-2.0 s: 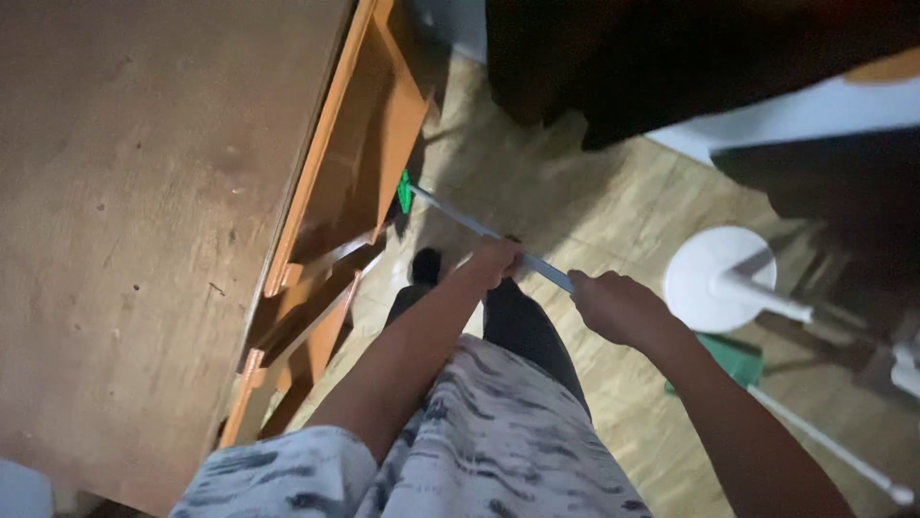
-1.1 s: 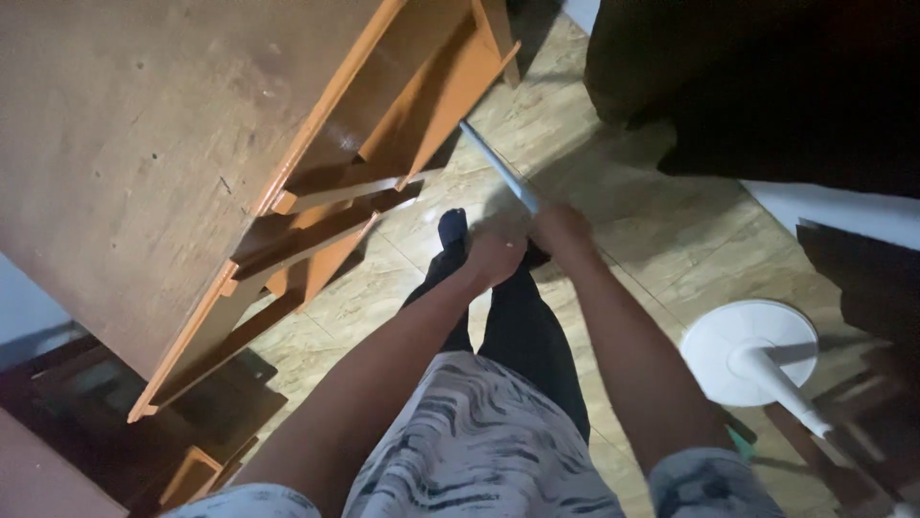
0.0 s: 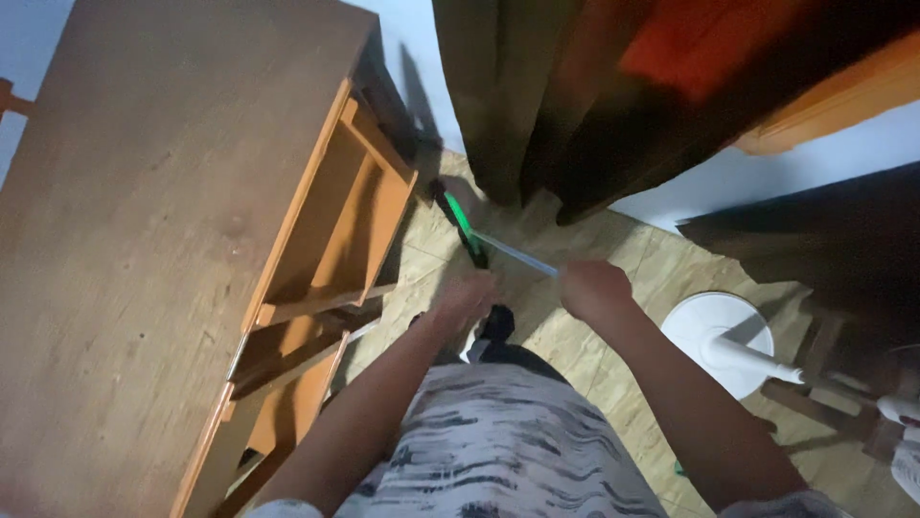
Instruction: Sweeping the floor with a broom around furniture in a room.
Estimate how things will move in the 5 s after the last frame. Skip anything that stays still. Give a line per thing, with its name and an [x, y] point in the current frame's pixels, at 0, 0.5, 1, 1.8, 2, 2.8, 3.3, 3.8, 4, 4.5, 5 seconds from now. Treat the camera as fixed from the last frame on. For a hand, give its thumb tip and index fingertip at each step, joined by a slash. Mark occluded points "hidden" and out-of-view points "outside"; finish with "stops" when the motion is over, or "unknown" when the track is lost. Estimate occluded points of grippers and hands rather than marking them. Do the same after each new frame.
green broom with gray handle: [506, 250] [575, 249] [484, 171] [365, 78] [385, 106] [457, 125] [452, 115] [493, 189] [519, 247] [563, 390] [532, 375]
left hand: [492, 288]/[485, 297] [495, 271]/[501, 274] [474, 229]/[469, 204] [421, 116]/[408, 92] [421, 142]/[413, 122] [508, 174]/[507, 133] [491, 175]/[481, 146] [505, 226]/[498, 206] [510, 270]/[509, 246] [538, 360]/[540, 327] [513, 367]/[517, 339]
right hand: [575, 293]/[579, 292] [638, 279]/[637, 276] [575, 207]/[578, 208] [409, 87]/[417, 90] [417, 115]/[422, 114] [519, 130]/[529, 132] [513, 147]/[518, 146] [545, 236]/[549, 237] [565, 302]/[570, 302] [596, 477]/[593, 486] [543, 445]/[536, 455]

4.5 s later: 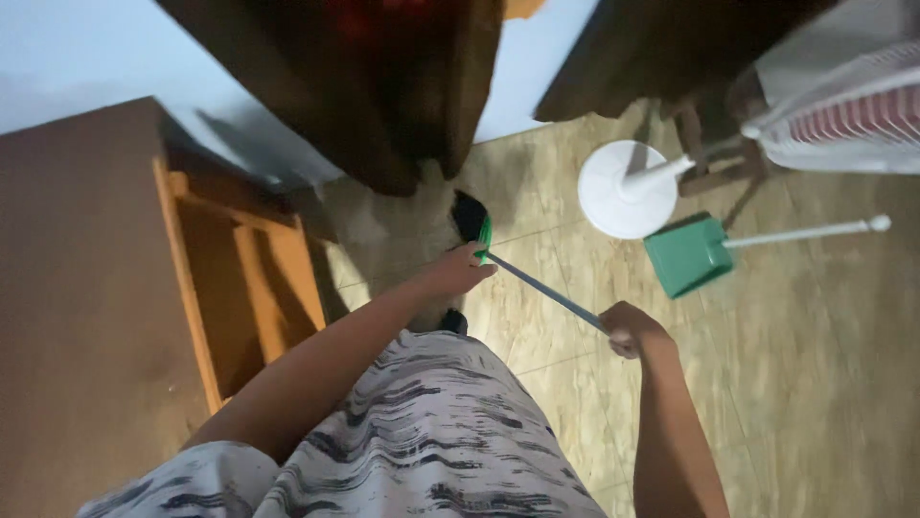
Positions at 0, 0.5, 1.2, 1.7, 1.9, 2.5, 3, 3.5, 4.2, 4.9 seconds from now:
green broom with gray handle: [535, 283] [498, 283] [446, 246] [525, 311] [497, 275] [502, 293] [449, 219] [504, 192] [611, 155] [659, 70]
left hand: [493, 268]/[480, 247] [478, 286]/[469, 268] [450, 268]/[447, 265] [505, 297]/[506, 300] [502, 294]/[501, 304] [479, 276]/[480, 284] [458, 242]/[463, 245] [512, 239]/[514, 238] [596, 148]/[585, 154] [641, 76]/[627, 92]
right hand: [603, 325]/[606, 333] [544, 326]/[544, 337] [485, 296]/[481, 292] [536, 360]/[534, 377] [521, 346]/[514, 340] [508, 347]/[508, 362] [468, 284]/[466, 286] [521, 267]/[516, 271] [627, 208]/[623, 218] [647, 102]/[639, 106]

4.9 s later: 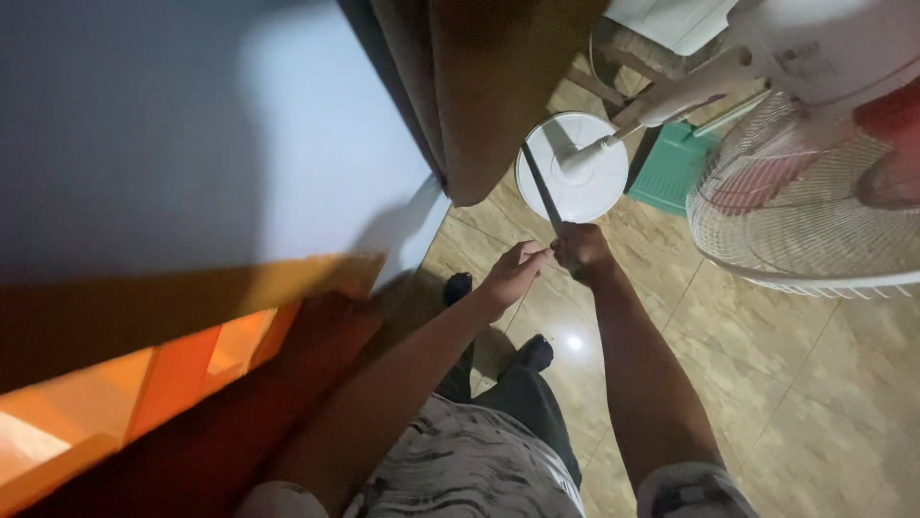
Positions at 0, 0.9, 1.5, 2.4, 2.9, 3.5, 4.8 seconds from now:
green broom with gray handle: [542, 187] [561, 360] [569, 428] [620, 462] [533, 379] [672, 495] [535, 405]
left hand: [544, 251]/[537, 243] [571, 376]/[564, 377] [559, 417]/[554, 397] [563, 440]/[560, 430] [543, 416]/[541, 412] [601, 439]/[593, 435] [547, 410]/[533, 409]
right hand: [560, 225]/[557, 235] [590, 445]/[597, 448] [611, 514]/[608, 487] outside [554, 437]/[553, 428] outside [552, 501]/[552, 482]

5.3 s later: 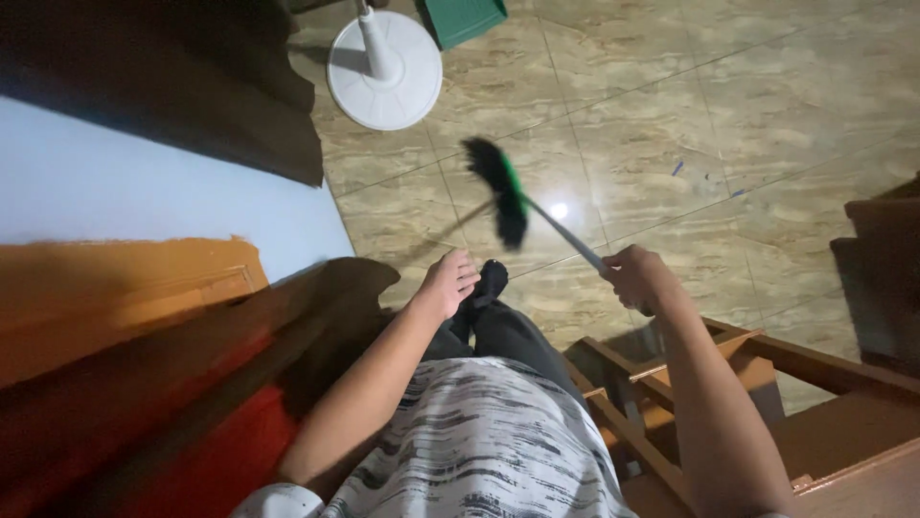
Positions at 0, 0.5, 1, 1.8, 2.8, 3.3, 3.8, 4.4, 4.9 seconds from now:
green broom with gray handle: [561, 230] [514, 238] [555, 217] [588, 117] [677, 121] [731, 143] [660, 305] [656, 225] [543, 358]
left hand: [462, 249]/[472, 259] [473, 242]/[482, 250] [497, 219]/[508, 228] [580, 154]/[593, 158] [630, 123]/[630, 139] [602, 129]/[600, 145] [604, 215]/[596, 230] [571, 200]/[565, 212] [520, 285]/[506, 292]
right hand: [598, 275]/[596, 273] [577, 295]/[568, 280] [588, 255]/[585, 259] [628, 158]/[623, 160] [719, 171]/[712, 169] [733, 217]/[728, 215] [642, 331]/[618, 358] [606, 274]/[601, 270] [513, 369]/[482, 377]

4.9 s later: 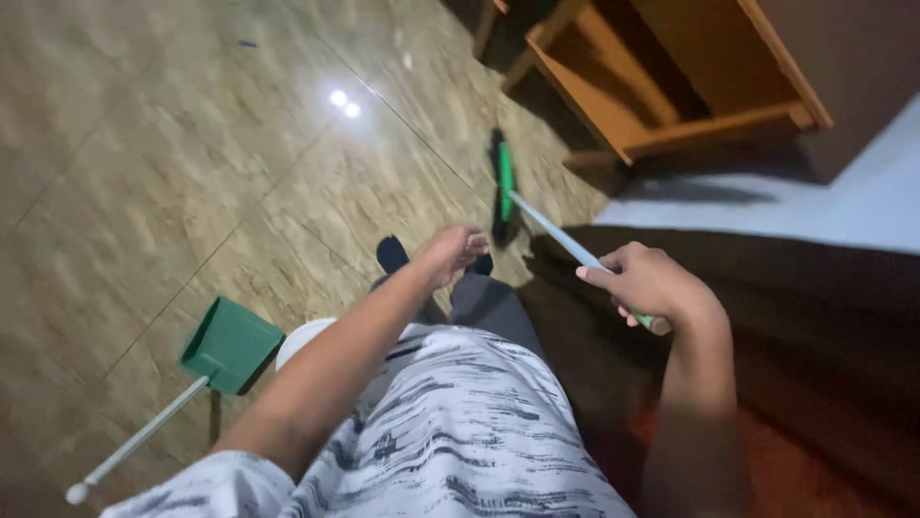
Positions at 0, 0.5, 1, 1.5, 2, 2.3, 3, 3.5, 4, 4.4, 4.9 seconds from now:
green broom with gray handle: [555, 232] [454, 222] [452, 217] [500, 251] [345, 151] [399, 118] outside [333, 124] [467, 287] [330, 174] [104, 20]
left hand: [475, 227]/[487, 234] [463, 244]/[469, 258] [460, 226]/[471, 240] [478, 240]/[483, 252] [389, 183]/[405, 196] [376, 147]/[395, 159] [360, 27]/[381, 36] [357, 130]/[367, 114] [443, 245]/[448, 231] [355, 185]/[360, 168] [236, 111]/[246, 96]
right hand: [581, 272]/[597, 289] [467, 277]/[482, 292] [518, 284]/[510, 268] [512, 300]/[526, 310] [413, 209]/[402, 197] [452, 162]/[458, 172] outside [344, 39]/[352, 28] [447, 202]/[441, 214] [302, 91]/[303, 102] outside

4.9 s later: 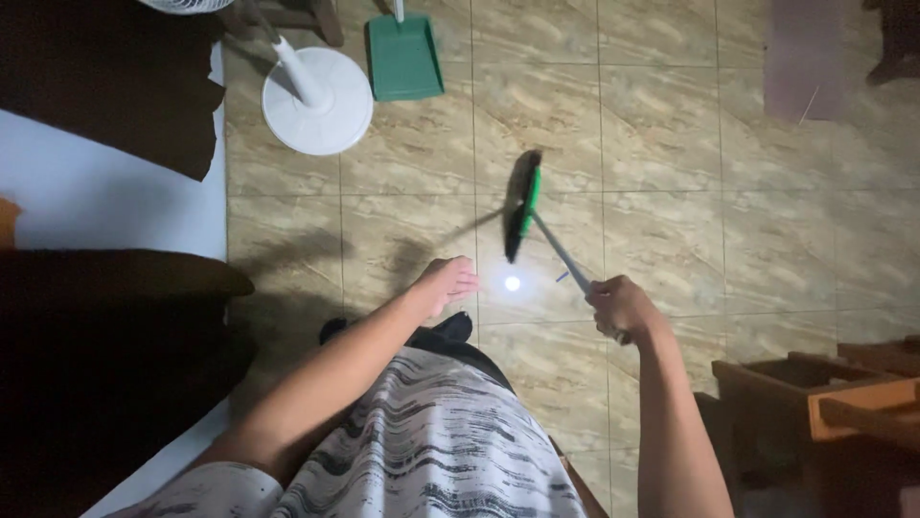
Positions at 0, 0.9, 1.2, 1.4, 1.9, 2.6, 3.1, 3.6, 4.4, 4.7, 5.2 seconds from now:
green broom with gray handle: [558, 248] [600, 158] [563, 127] [605, 156] [649, 242] [614, 283] [618, 329] [627, 246] [704, 441] [716, 376] [758, 396]
left hand: [467, 261]/[476, 272] [533, 181]/[534, 201] [544, 166]/[541, 186] [555, 172]/[548, 194] [573, 229]/[561, 247] [562, 267]/[551, 281] [565, 299]/[552, 309] [588, 253]/[574, 267] [671, 318]/[656, 327] [687, 323]/[673, 331] [728, 374]/[711, 379]
right hand: [587, 305]/[590, 306] [617, 212]/[609, 220] [577, 181]/[572, 188] [594, 203]/[591, 210] [645, 316]/[640, 314] [584, 320]/[573, 327] [596, 384]/[589, 375] [594, 298]/[592, 291] [677, 448]/[659, 459] [690, 403]/[679, 409] [742, 456]/[732, 443]

